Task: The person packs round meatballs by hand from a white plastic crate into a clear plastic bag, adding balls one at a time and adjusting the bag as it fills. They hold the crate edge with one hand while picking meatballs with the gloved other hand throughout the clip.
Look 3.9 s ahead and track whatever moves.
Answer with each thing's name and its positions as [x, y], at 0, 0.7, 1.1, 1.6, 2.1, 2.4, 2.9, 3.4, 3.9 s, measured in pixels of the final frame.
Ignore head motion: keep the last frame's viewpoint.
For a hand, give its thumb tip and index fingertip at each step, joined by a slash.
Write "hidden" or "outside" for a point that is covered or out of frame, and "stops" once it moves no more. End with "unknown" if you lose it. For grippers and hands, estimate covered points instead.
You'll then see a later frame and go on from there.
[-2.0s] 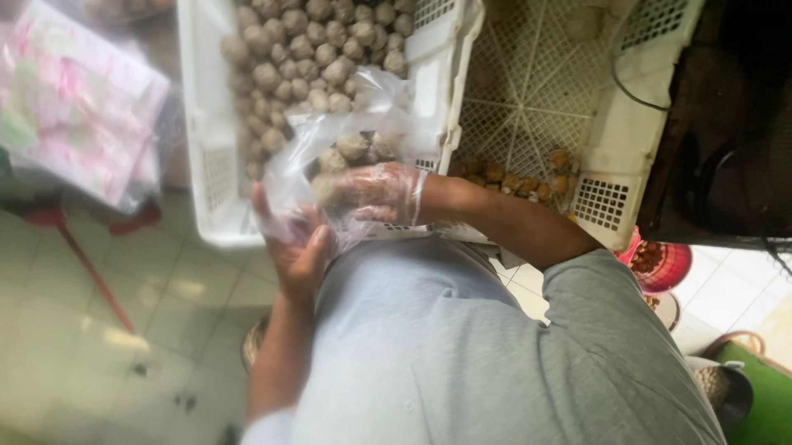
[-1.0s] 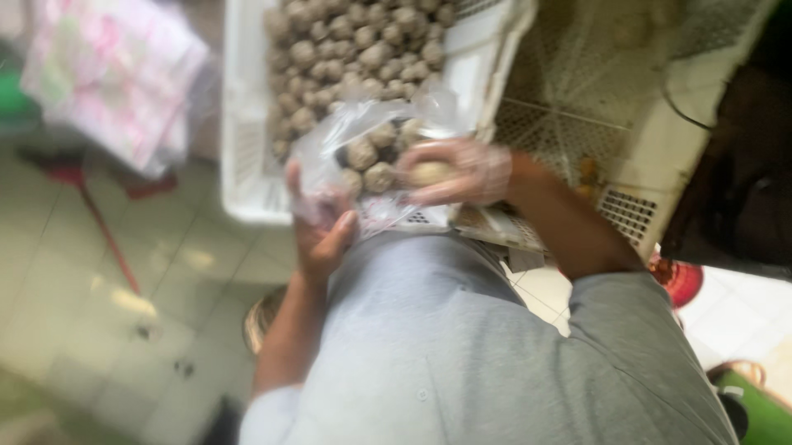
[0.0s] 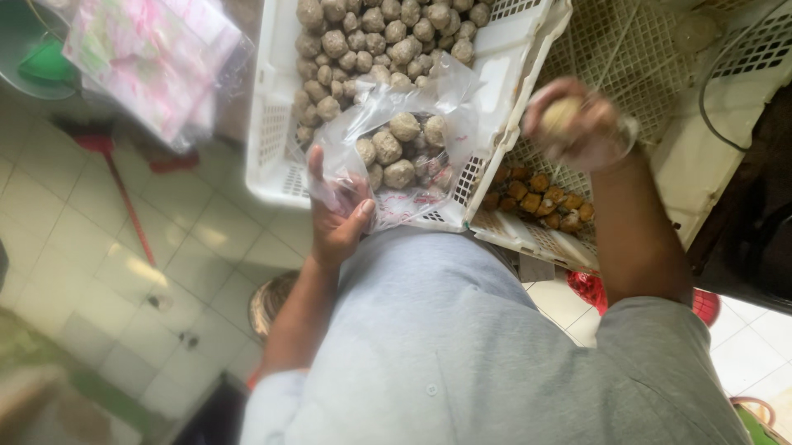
clear plastic bag of meatballs: [396, 148] [392, 154] [371, 146] [322, 159] [317, 161] [348, 164] [305, 188] [244, 158] hidden
large pale meatball: [695, 33] [682, 23] [541, 118] hidden hidden hidden hidden hidden hidden
left hand: [369, 206]/[317, 146] [354, 204]/[296, 149] [356, 203]/[302, 144] [352, 218]/[312, 149] [359, 221]/[349, 169] [326, 199]/[334, 188] [297, 225]/[304, 205] [355, 127]/[399, 115] outside
right hand: [596, 124]/[551, 111] [615, 24]/outside [540, 123]/[525, 101] [432, 171]/[445, 147] [414, 173]/[457, 153] [454, 101]/[451, 93] [382, 205]/[362, 180] [415, 205]/[417, 194] [409, 190]/[423, 178]

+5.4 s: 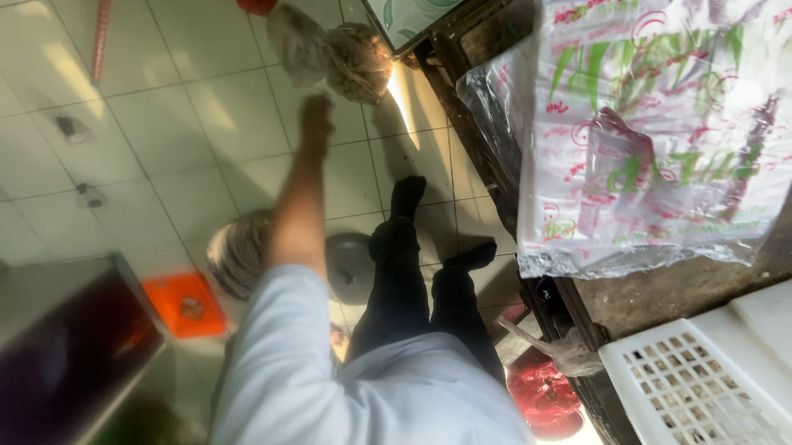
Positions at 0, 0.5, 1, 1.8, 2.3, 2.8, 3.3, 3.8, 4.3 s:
clear plastic bag of meatballs: [297, 44] [308, 30] stops
left hand: [333, 89]/[331, 82] [376, 281]/[370, 274] [513, 322]/[511, 285] outside outside [687, 439]/[748, 437] outside outside outside

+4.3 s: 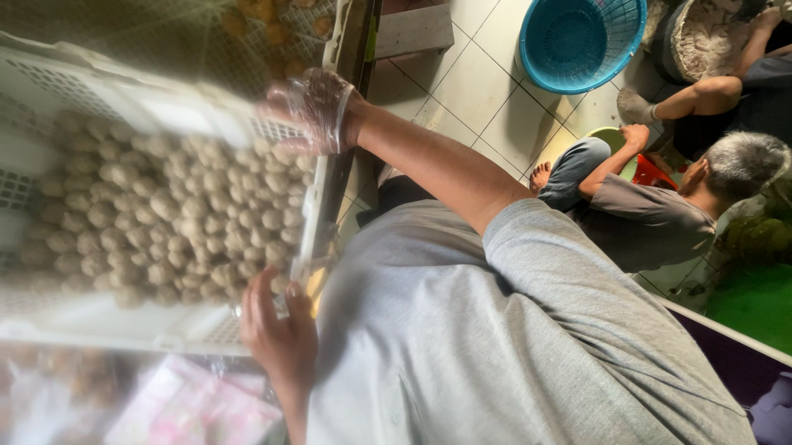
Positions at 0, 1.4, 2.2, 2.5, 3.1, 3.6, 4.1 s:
left hand: [287, 283]/[272, 269] [188, 298]/[141, 336] [121, 294]/[111, 307] [119, 291]/[118, 300] [116, 299]/[112, 301] [114, 299]/[114, 302] [119, 299]/[123, 298]
right hand: [289, 149]/[262, 107] [241, 100]/[233, 95] [212, 227]/[170, 214] [233, 257]/[214, 255] [133, 283]/[109, 277] [139, 245]/[128, 259] [223, 277]/[211, 278]

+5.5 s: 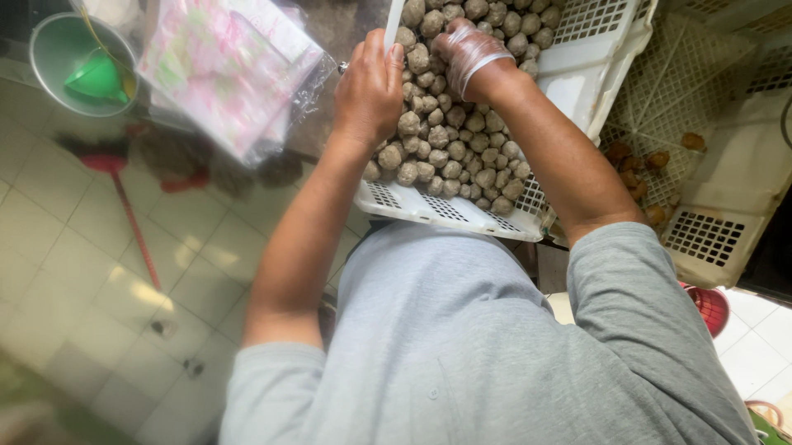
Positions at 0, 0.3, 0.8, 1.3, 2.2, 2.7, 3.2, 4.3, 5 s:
right hand: [457, 71]/[439, 53] [451, 88]/[453, 66] [461, 100]/[463, 83] [509, 83]/[491, 56] [467, 69]/[449, 30] [472, 59]/[452, 34] [515, 19]/outside unknown

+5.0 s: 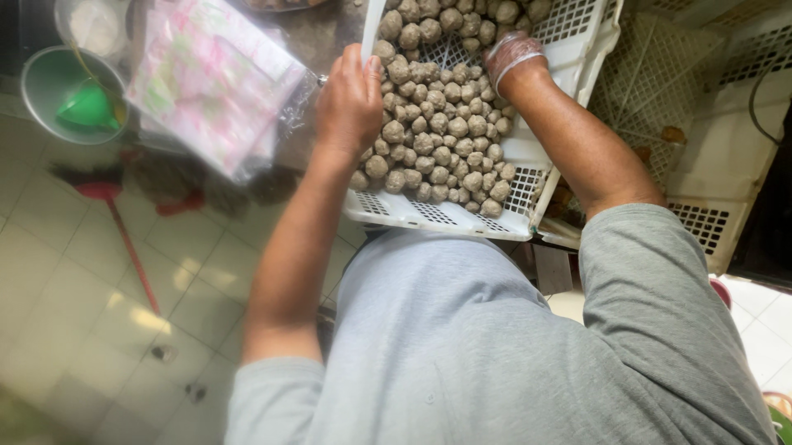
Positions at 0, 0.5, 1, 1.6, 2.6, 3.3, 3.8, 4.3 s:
right hand: [499, 67]/[496, 58] [464, 19]/[461, 2] [445, 12]/outside [428, 58]/[402, 44] [461, 27]/[461, 15] [396, 62]/[393, 38] [402, 56]/[397, 40] [533, 26]/[521, 13]

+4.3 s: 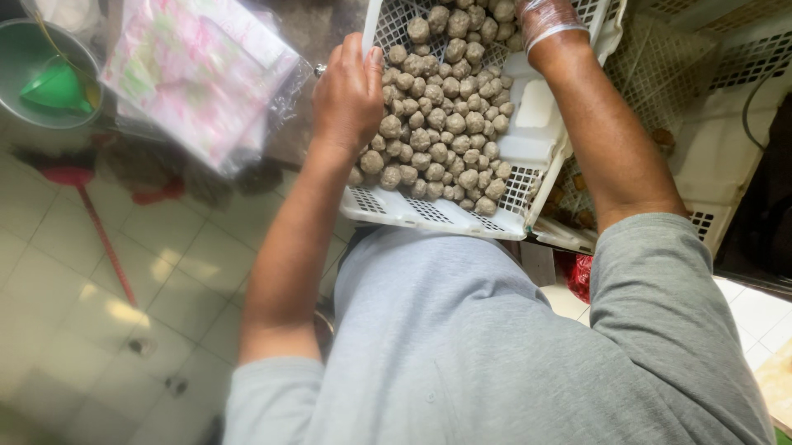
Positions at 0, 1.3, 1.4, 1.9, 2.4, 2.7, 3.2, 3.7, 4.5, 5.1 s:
left hand: [373, 49]/[366, 50] [375, 47]/[367, 48] [376, 47]/[367, 47] [373, 47]/[366, 47] [376, 47]/[368, 47] [386, 50]/[358, 23] [366, 148]/[348, 110] [363, 149]/[349, 116] [354, 145]/[346, 115] [351, 142]/[344, 113]
right hand: [532, 21]/[520, 7] [457, 43]/[443, 26] [484, 23]/[478, 3] [439, 79]/[432, 49] [445, 149]/[443, 133] [470, 115]/[466, 107] [459, 80]/[457, 63] [439, 73]/[440, 58] [511, 47]/[509, 39] [459, 88]/[455, 66]

